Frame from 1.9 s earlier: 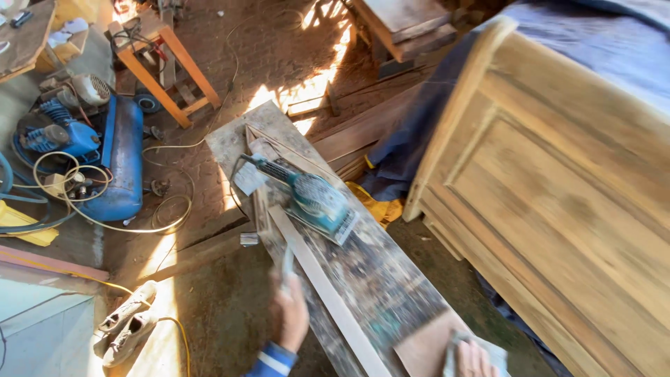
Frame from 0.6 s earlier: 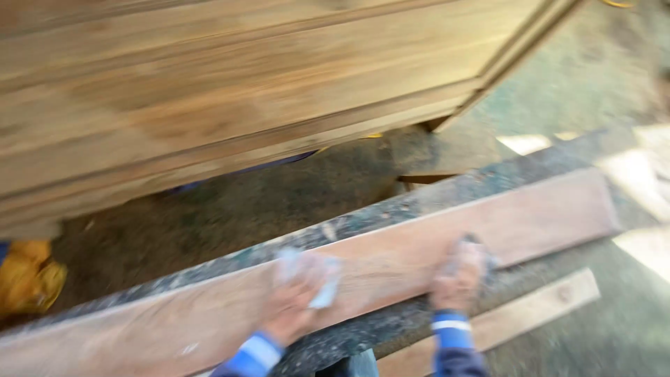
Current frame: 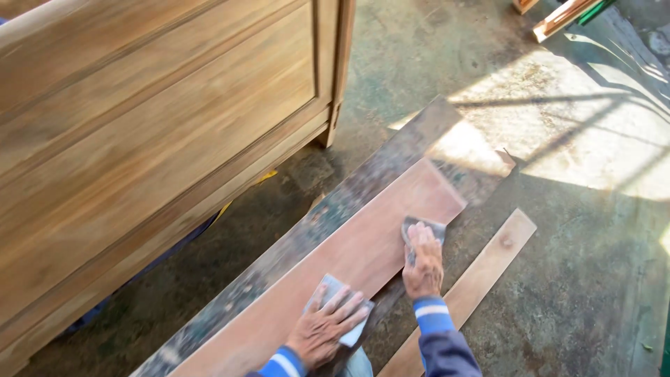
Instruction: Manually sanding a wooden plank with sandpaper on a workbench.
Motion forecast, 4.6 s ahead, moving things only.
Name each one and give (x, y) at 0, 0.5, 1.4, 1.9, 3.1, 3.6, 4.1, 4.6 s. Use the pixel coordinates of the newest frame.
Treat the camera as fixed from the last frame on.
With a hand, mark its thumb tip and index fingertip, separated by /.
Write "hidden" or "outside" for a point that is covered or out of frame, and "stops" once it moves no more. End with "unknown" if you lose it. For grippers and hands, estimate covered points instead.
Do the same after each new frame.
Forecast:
light blue folded sandpaper: (340, 309) (395, 263) (288, 302) (275, 307) (329, 254) (259, 353) (274, 342) (262, 341)
worn gray and blue folded sandpaper: (423, 237) (442, 211) (371, 241) (356, 246) (457, 255) (344, 249) (362, 249) (382, 243)
left hand: (339, 340)/(360, 313) (393, 285)/(416, 264) (300, 318)/(308, 296) (291, 319)/(292, 294) (332, 271)/(349, 241) (274, 359)/(274, 338) (293, 359)/(288, 323) (282, 361)/(278, 323)
right hand: (408, 250)/(409, 228) (427, 225)/(428, 204) (377, 251)/(362, 224) (361, 260)/(347, 232) (450, 267)/(458, 247) (345, 265)/(328, 236) (354, 270)/(344, 239) (370, 271)/(363, 240)

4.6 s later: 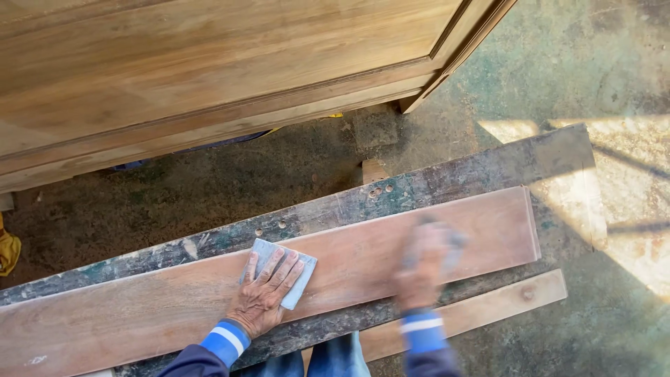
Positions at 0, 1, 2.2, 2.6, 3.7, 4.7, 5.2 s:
light blue folded sandpaper: (280, 272) (235, 280) (311, 293) (176, 298) (201, 373) (234, 364) (343, 295)
worn gray and blue folded sandpaper: (435, 245) (468, 240) (420, 253) (267, 271) hidden hidden hidden
left hand: (288, 298)/(301, 265) (242, 306)/(255, 270) (330, 299)/(300, 272) (213, 276)/(162, 282) (217, 364)/(174, 375) (255, 342)/(219, 350) (362, 293)/(344, 279)
right hand: (407, 264)/(418, 232) (430, 237)/(442, 221) (400, 264)/(389, 258) (279, 296)/(247, 285) unknown

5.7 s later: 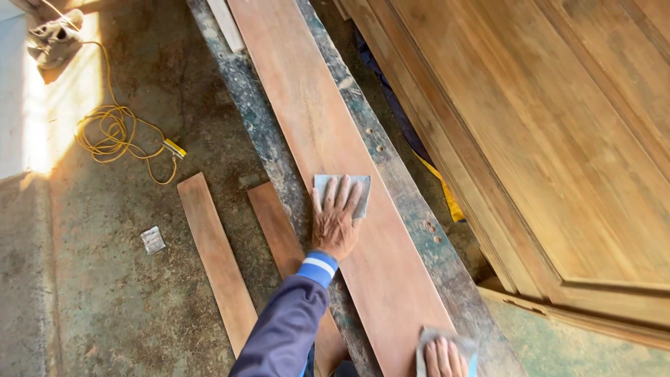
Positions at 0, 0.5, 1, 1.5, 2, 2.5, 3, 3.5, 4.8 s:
light blue folded sandpaper: (341, 196) (342, 193) (337, 193) (333, 184) (341, 187) (335, 186) (332, 185) (328, 188) (346, 195)
worn gray and blue folded sandpaper: (447, 354) (447, 357) (401, 241) (396, 231) (389, 262) (412, 330) outside (398, 354) (375, 318)
left hand: (361, 214)/(358, 183) (357, 215)/(357, 180) (355, 216)/(353, 179) (349, 212)/(349, 173) (349, 216)/(360, 180) (346, 213)/(353, 180) (344, 212)/(350, 180) (340, 214)/(346, 182) (321, 206)/(351, 213)
right hand: (433, 349)/(433, 344) (434, 363)/(435, 344) (393, 261)/(388, 225) (380, 256)/(393, 216) (360, 282)/(383, 241) (381, 339)/(406, 309) outside/(406, 360) (377, 371)/(382, 331) (353, 306)/(385, 301)

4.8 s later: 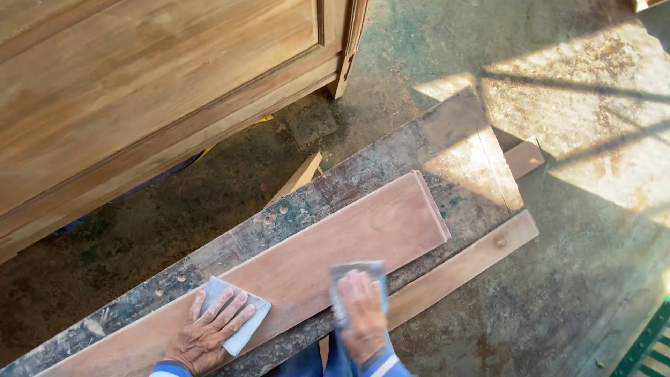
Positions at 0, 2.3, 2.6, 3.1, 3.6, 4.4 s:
light blue folded sandpaper: (231, 314) hidden (343, 235) stops
worn gray and blue folded sandpaper: (359, 290) (414, 232) (424, 217) (435, 242) (432, 241) (431, 237)
right hand: (348, 310)/(344, 282) (392, 239)/(399, 214) (413, 230)/(414, 202) (423, 254)/(420, 226) stops

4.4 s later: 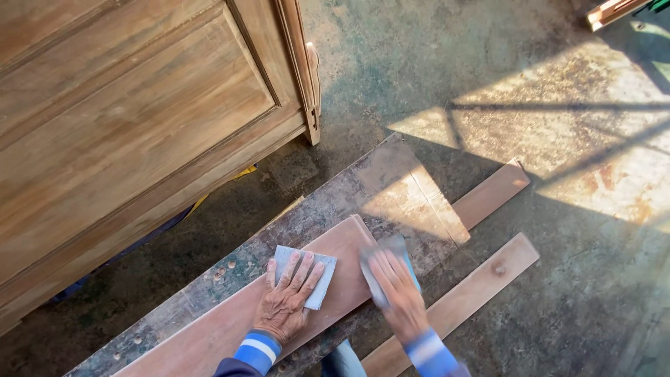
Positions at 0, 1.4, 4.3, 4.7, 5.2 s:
light blue folded sandpaper: (304, 275) (369, 280) (237, 326) (342, 227) (338, 221)
worn gray and blue folded sandpaper: (389, 269) (424, 337) (357, 223) (400, 247) (433, 290)
left hand: (309, 293)/(320, 262) (354, 302)/(386, 280) (234, 344)/(251, 328) (335, 253)/(357, 222) (344, 241)/(354, 210)
right hand: (382, 288)/(376, 262) (421, 344)/(427, 328) (348, 243)/(337, 220) (396, 264)/(399, 246) (432, 302)/(435, 284)

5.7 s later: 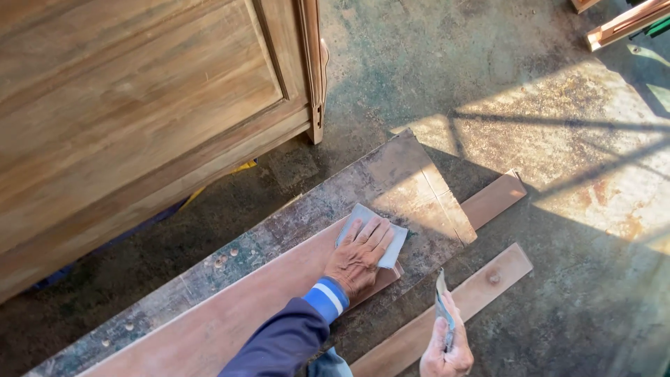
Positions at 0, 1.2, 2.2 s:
light blue folded sandpaper: (373, 236) (223, 342) (221, 340)
worn gray and blue folded sandpaper: (444, 305) (391, 264) (438, 275)
left hand: (369, 265)/(386, 233) outside/(246, 344) outside/(243, 343)
right hand: (442, 318)/(447, 300) (370, 284)/(371, 257) (424, 296)/(430, 266)

